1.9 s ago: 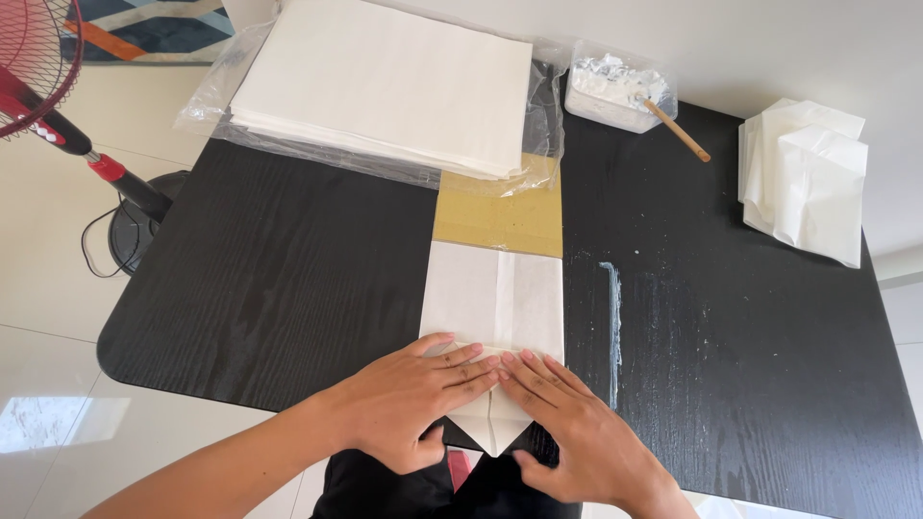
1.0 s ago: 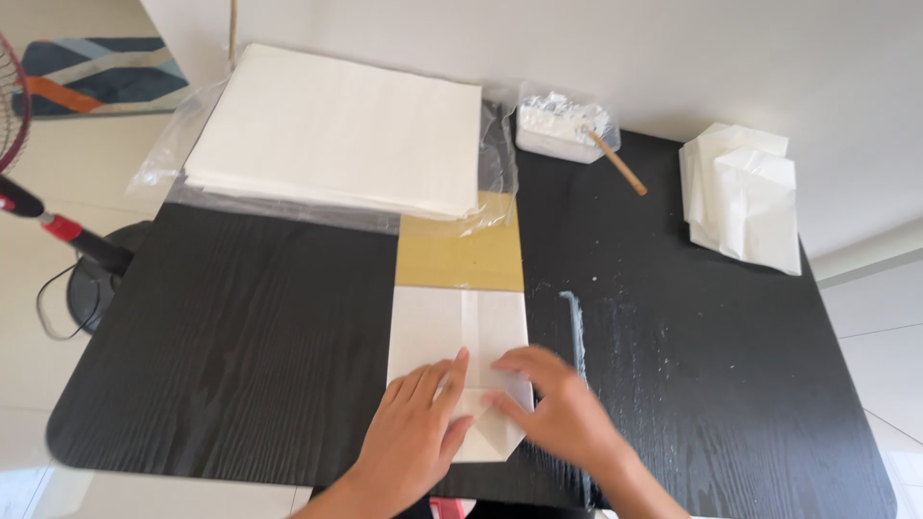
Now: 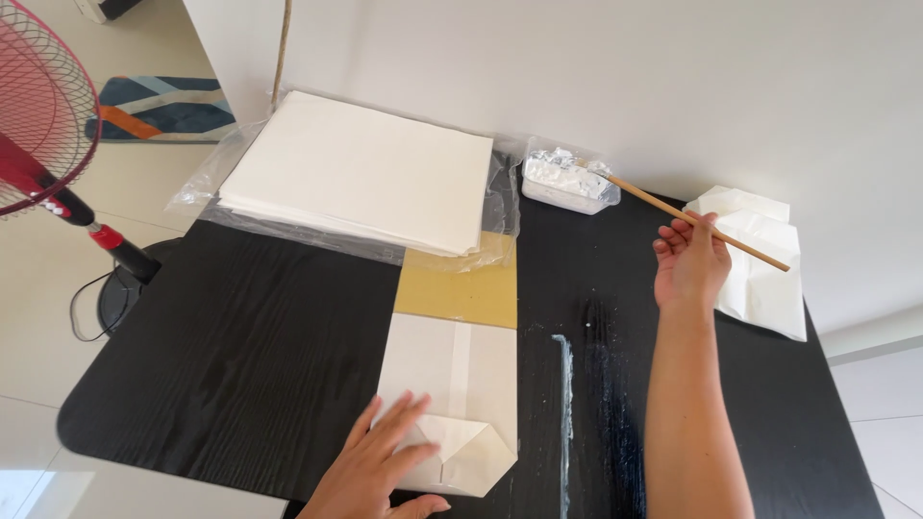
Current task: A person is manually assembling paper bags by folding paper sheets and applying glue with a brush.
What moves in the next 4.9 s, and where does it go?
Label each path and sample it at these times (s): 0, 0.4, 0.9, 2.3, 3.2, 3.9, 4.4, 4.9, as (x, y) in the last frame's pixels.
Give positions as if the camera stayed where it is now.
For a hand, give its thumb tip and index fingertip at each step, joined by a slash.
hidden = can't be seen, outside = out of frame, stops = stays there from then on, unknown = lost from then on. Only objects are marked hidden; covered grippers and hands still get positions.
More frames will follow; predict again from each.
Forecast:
wooden glue brush: (689, 219) (647, 330) (609, 485) (595, 510) (584, 458) (584, 456) (622, 457) (610, 448)
left hand: (447, 503)/(436, 453) (419, 512)/outside outside/(439, 443) stops
right hand: (713, 213)/(687, 215) (717, 310)/(673, 318) (587, 497)/(574, 486) outside (534, 469)/(543, 462) (528, 473)/(538, 466) (563, 468)/(573, 463) (555, 470)/(562, 462)

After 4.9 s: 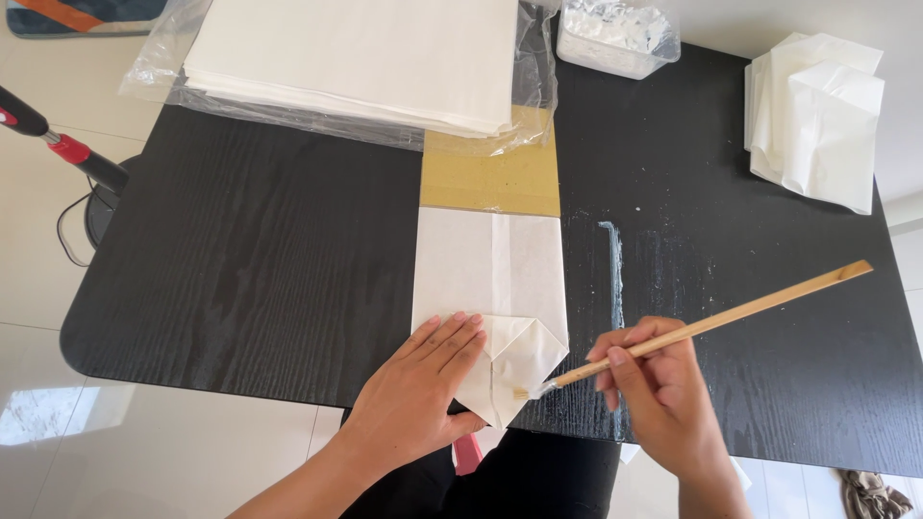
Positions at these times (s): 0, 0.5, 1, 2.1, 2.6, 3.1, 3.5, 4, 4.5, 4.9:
wooden glue brush: (695, 327) (668, 341) (675, 348) (673, 359) (667, 362) (666, 369) (691, 370) (642, 359) (720, 371) (714, 371)
right hand: (620, 355)/(630, 347) (592, 349)/(604, 356) (596, 359)/(611, 362) (594, 370)/(603, 368) (595, 369)/(602, 369) (600, 376)/(604, 380) (614, 380)/(618, 377) (555, 365)/(566, 368) (620, 373)/(634, 378) (616, 372)/(622, 380)

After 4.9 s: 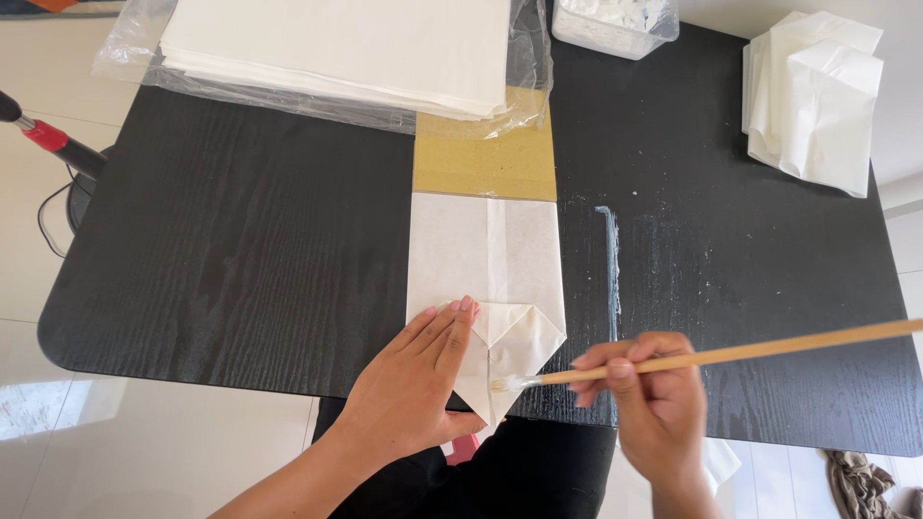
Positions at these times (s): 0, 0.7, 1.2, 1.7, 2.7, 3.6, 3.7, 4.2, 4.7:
white folded paper bag: (486, 291) (486, 291) (484, 291) (484, 291) (486, 286) (488, 278) (488, 278) (489, 280) (462, 320)
yellow cardboard template: (485, 172) (485, 172) (485, 172) (485, 172) (485, 172) (485, 172) (485, 172) (485, 172) (476, 209)
wooden glue brush: (714, 356) (712, 358) (690, 351) (684, 352) (841, 269) (663, 37) stops
left hand: (488, 415)/(474, 310) (485, 418)/(475, 310) (487, 425)/(476, 314) (488, 421)/(475, 312) (480, 397)/(478, 296) (508, 348)/(505, 266) (503, 343)/(501, 266) (484, 333)/(489, 342) (465, 424)/(460, 374)
right hand: (615, 359)/(621, 366) (630, 362)/(643, 363) (612, 357)/(622, 361) (617, 359)/(626, 365) (740, 273)/(723, 270) (634, 25)/(633, 6) (634, 25)/(631, 6) (668, 117)/(722, 70) (605, 253)/(609, 212)

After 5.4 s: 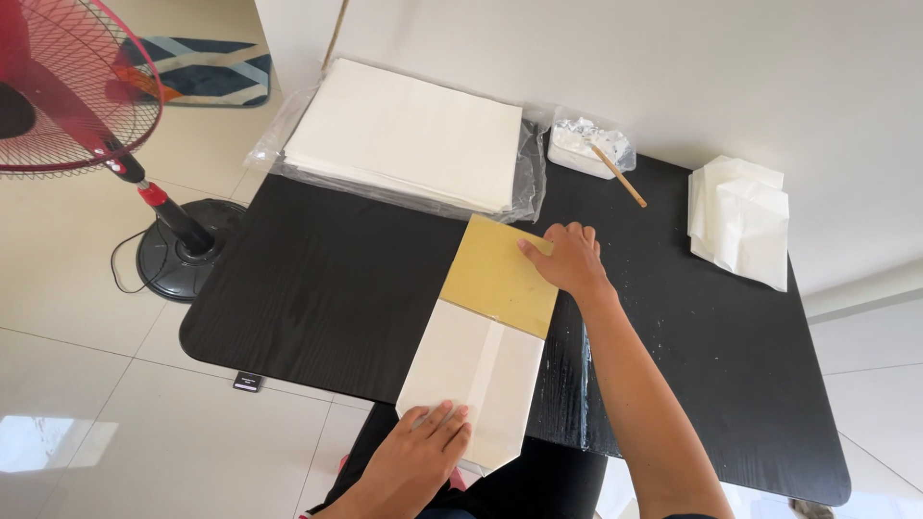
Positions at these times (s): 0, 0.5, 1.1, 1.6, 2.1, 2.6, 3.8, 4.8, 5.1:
white folded paper bag: (472, 383) (493, 378) (471, 424) (464, 435) (459, 377) (488, 332) (397, 310) (534, 355) (707, 302)
yellow cardboard template: (495, 303) (503, 300) (489, 348) (487, 360) (560, 383) (593, 370) (612, 349) (459, 301) (459, 301)
left hand: (453, 459)/(470, 428) (475, 437)/(467, 383) (457, 389)/(453, 343) (460, 387)/(450, 343) (445, 367)/(439, 318) (479, 344)/(475, 349) (312, 315)/(313, 319) (475, 322)/(476, 326) (502, 326)/(498, 307)
right hand: (522, 242)/(543, 241) (567, 318)/(562, 313) (500, 435)/(500, 378) (492, 328)/(518, 280) (636, 371)/(636, 359) (667, 387)/(670, 374) (681, 348)/(689, 345) (577, 347)/(561, 325) (767, 306)/(766, 295)

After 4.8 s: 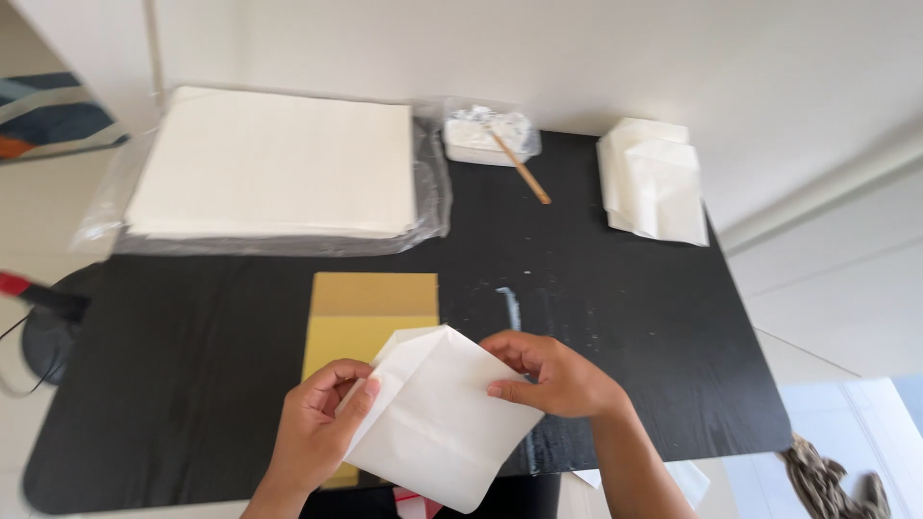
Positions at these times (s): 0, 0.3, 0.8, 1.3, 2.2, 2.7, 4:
white folded paper bag: (440, 415) (618, 295) (673, 210) (666, 209) (671, 218) stops
yellow cardboard template: (368, 334) (368, 334) (368, 334) (375, 346) (387, 384) (406, 383) (400, 331)
left hand: (375, 384)/(381, 384) (413, 374)/(410, 347) unknown
right hand: (490, 387)/(472, 362) (683, 281)/(681, 268) (704, 211)/(721, 213) (702, 205)/(718, 222) (430, 446)/(460, 397) (447, 404)/(484, 339) (424, 416)/(420, 400)

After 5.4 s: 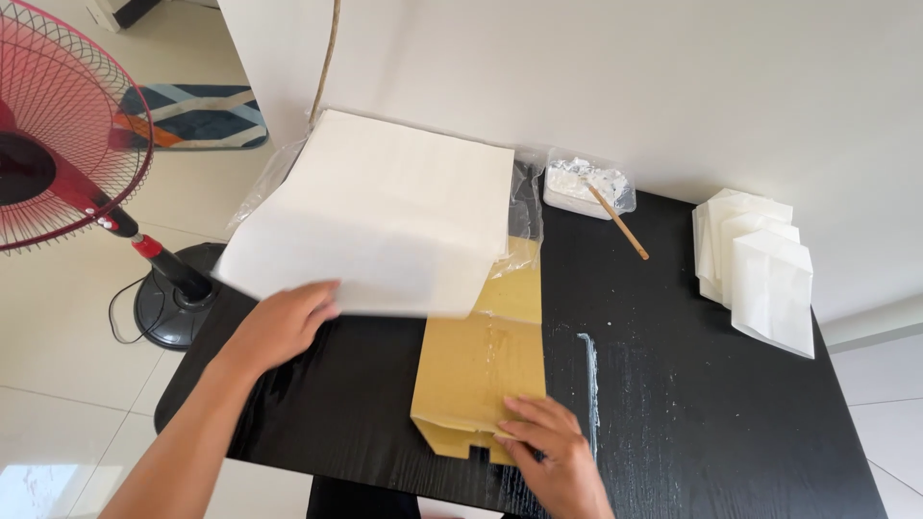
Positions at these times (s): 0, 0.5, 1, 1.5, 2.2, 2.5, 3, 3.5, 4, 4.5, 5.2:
white flat paper sheet: (368, 248) (335, 393) (398, 425) (421, 425) (431, 414) (448, 413) (451, 409) (451, 408) (454, 408) (457, 406) (450, 409)
left hand: (331, 308)/(338, 286) (298, 462)/(289, 478) (374, 449)/(366, 390) (409, 441)/(383, 379) (393, 429)/(392, 379) (399, 434)/(401, 374) (403, 428)/(405, 369) (403, 424)/(406, 368) (400, 420)/(405, 369) (404, 421)/(407, 366) (364, 458)/(310, 405)
right hand: (502, 443)/(498, 421) (533, 401)/(530, 387) (500, 451)/(496, 440) (498, 448)/(494, 436) (501, 449)/(504, 433) (506, 451)/(508, 433) (502, 448)/(504, 432) (491, 447)/(492, 433) (491, 446)/(491, 433) (484, 458)/(488, 434) (476, 466)/(490, 434)

